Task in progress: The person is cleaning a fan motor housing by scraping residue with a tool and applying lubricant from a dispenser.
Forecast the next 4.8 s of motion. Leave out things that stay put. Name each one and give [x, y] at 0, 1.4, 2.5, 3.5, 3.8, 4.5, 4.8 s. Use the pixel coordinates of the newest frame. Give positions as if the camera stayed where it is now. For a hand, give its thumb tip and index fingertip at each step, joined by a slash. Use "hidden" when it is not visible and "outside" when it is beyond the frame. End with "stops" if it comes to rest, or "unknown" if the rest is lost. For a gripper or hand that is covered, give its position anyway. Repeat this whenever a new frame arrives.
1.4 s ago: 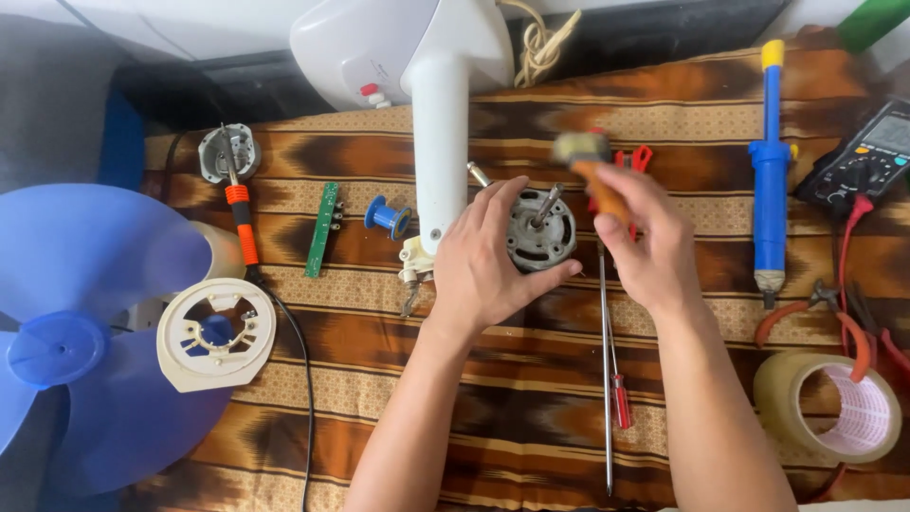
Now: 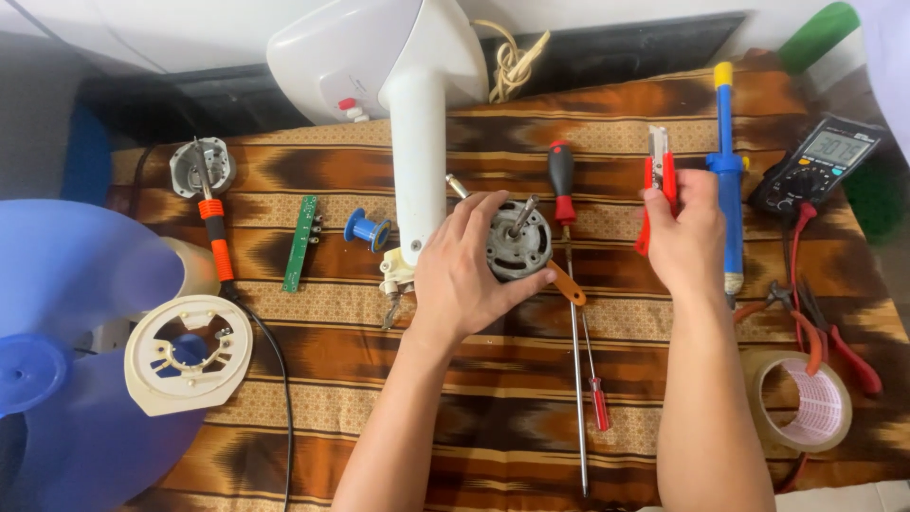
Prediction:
red utility knife: [658, 189] [700, 172] [658, 204] [623, 188] [620, 187] stops
left hand: [550, 278]/[504, 196] [551, 277]/[506, 194] [553, 277]/[509, 199] [548, 288]/[518, 206] stops
right hand: [648, 192]/[666, 179] [650, 185]/[631, 171] [576, 209]/[573, 207] [574, 208]/[570, 214] [571, 206]/[569, 212] stops

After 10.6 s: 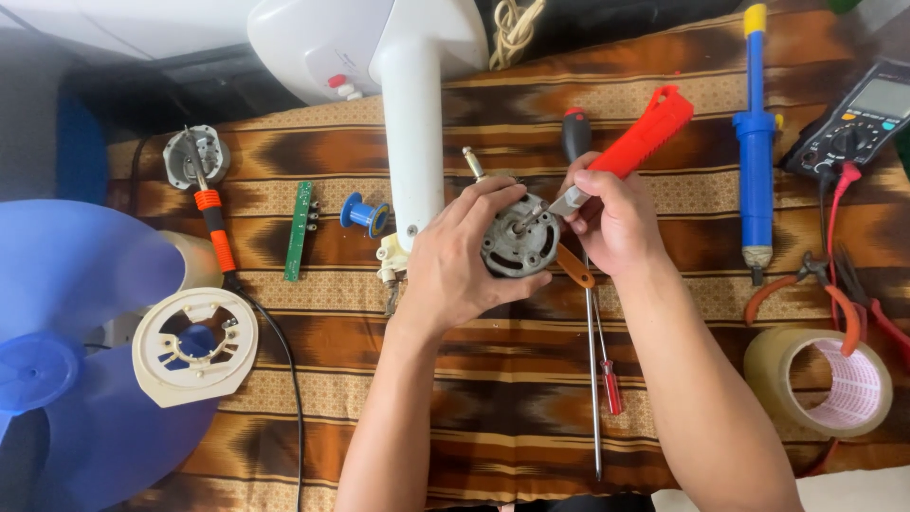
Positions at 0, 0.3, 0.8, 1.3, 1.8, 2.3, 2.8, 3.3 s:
red utility knife: [626, 151] [621, 153] [601, 163] [610, 159] [619, 156] [611, 155] stops
left hand: [545, 281]/[522, 190] [546, 281]/[521, 190] [545, 282]/[523, 191] [546, 282]/[524, 191] [544, 281]/[522, 191] [545, 284]/[501, 154] [549, 289]/[507, 159] [546, 288]/[507, 163]
right hand: [574, 173]/[570, 180] [571, 172]/[568, 179] [567, 168]/[558, 178] [567, 167]/[562, 178] [566, 169]/[564, 181] [564, 166]/[558, 175] [550, 167]/[547, 171] [563, 167]/[559, 177]

